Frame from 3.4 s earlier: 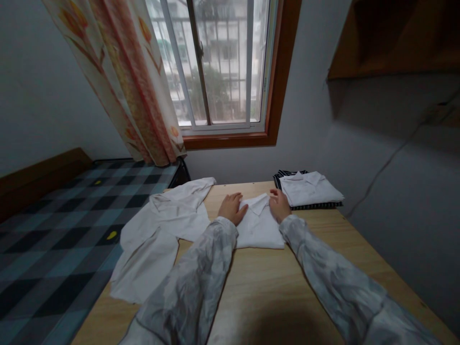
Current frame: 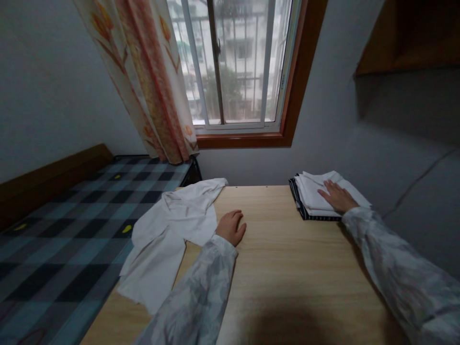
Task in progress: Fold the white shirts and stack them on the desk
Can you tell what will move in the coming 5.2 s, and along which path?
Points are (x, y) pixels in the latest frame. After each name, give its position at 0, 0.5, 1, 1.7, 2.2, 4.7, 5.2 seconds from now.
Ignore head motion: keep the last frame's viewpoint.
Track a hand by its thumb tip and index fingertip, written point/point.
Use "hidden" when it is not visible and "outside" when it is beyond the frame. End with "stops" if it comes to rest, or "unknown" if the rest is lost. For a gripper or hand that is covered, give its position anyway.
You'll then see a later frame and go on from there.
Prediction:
white long-sleeved button shirt: (172, 227) (172, 227) (183, 218) (260, 240) (259, 237) (224, 235) (232, 222)
left hand: (244, 224)/(245, 217) (242, 222)/(243, 214) (185, 214)/(169, 208) (246, 237)/(249, 225) (230, 219)/(234, 208) (173, 217)/(171, 217) (228, 251)/(241, 233)
right hand: (319, 190)/(323, 183) (282, 226)/(277, 212) (280, 228)/(274, 217) (278, 230)/(275, 213) (282, 223)/(281, 223) (366, 229)/(364, 218) (273, 218)/(279, 209)

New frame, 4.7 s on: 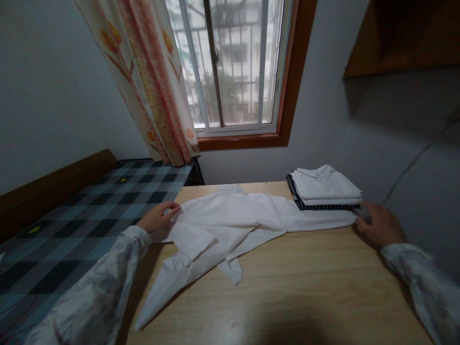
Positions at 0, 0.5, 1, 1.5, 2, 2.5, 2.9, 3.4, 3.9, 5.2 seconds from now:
white long-sleeved button shirt: (230, 222) (236, 213) (218, 213) (221, 213) (238, 216) (239, 211) (245, 210) (245, 218) (245, 215) (247, 210)
left hand: (183, 209)/(180, 211) (233, 239)/(244, 224) (258, 213)/(252, 218) (253, 233)/(256, 231) (232, 231)/(234, 231) unknown
right hand: (356, 215)/(355, 206) (273, 210)/(278, 202) (258, 230)/(255, 231) (268, 208)/(259, 203) (260, 211)/(256, 210) (256, 207)/(260, 207) (272, 209)/(271, 211) (268, 220)/(256, 204) (273, 221)/(265, 211) (302, 201)/(301, 206)

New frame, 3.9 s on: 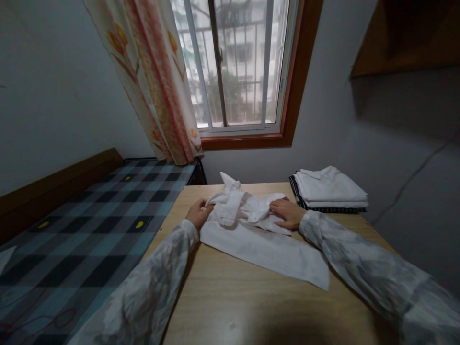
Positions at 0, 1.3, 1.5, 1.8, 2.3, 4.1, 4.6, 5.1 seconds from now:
white long-sleeved button shirt: (246, 216) (248, 211) (250, 211) (251, 211) (250, 213) (260, 216) (262, 218) (257, 218)
left hand: (216, 204)/(212, 205) (194, 215)/(196, 217) (199, 211)/(198, 213) (195, 215)/(194, 212) (207, 236)/(210, 236) (215, 217)/(212, 219) (204, 212)/(203, 215) (220, 239)/(225, 213)
right hand: (274, 223)/(267, 212) (304, 203)/(303, 208) (307, 204)/(306, 205) (315, 207)/(307, 200) (319, 220)/(314, 217) (312, 218)/(312, 221) (383, 206)/(385, 218) (295, 249)/(285, 214)

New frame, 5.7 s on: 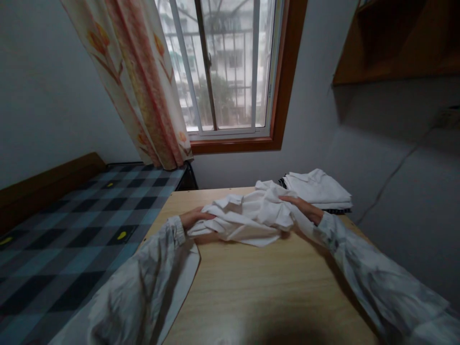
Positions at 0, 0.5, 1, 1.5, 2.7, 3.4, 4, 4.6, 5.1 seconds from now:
white long-sleeved button shirt: (246, 218) (246, 223) (246, 221) (245, 225) (248, 250) stops
right hand: (278, 198)/(271, 198) (276, 204)/(273, 194) (275, 223)/(275, 224) (297, 210)/(294, 213) (256, 200)/(255, 200) (252, 203)/(249, 203) (247, 202)/(248, 203) (254, 195)/(255, 194) (247, 207)/(244, 201)

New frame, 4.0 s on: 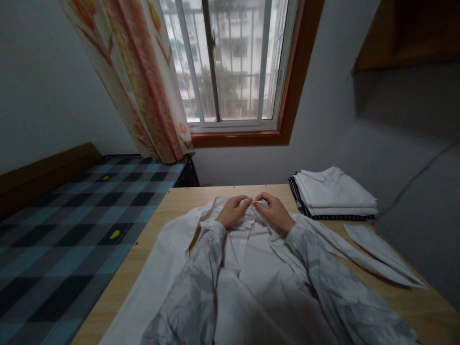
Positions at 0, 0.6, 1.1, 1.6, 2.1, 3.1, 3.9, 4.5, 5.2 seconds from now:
right hand: (254, 204)/(255, 205) (263, 197)/(264, 195) (254, 210)/(251, 203) (257, 203)/(254, 203) (258, 200)/(258, 203) (257, 206)/(258, 207) (256, 206)/(256, 205) (255, 208)/(255, 206) (257, 208)/(255, 209)

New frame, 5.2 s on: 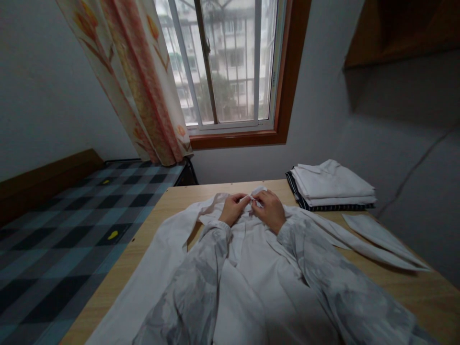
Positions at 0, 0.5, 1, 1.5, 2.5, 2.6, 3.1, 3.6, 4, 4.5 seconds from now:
white long-sleeved button shirt: (253, 259) (252, 260) (253, 248) (254, 247) (254, 252) stops
left hand: (251, 198)/(251, 199) (251, 196)/(251, 198) (245, 179)/(245, 182) (243, 185)/(241, 182) (250, 206)/(249, 205) stops
right hand: (254, 201)/(252, 202) (253, 197)/(253, 202) (264, 198)/(262, 185) (261, 193)/(259, 189) (251, 206)/(250, 205) (253, 204)/(249, 207) (251, 206)/(249, 202) (249, 208)/(249, 206) (251, 207)/(249, 207) (252, 205)/(251, 207)

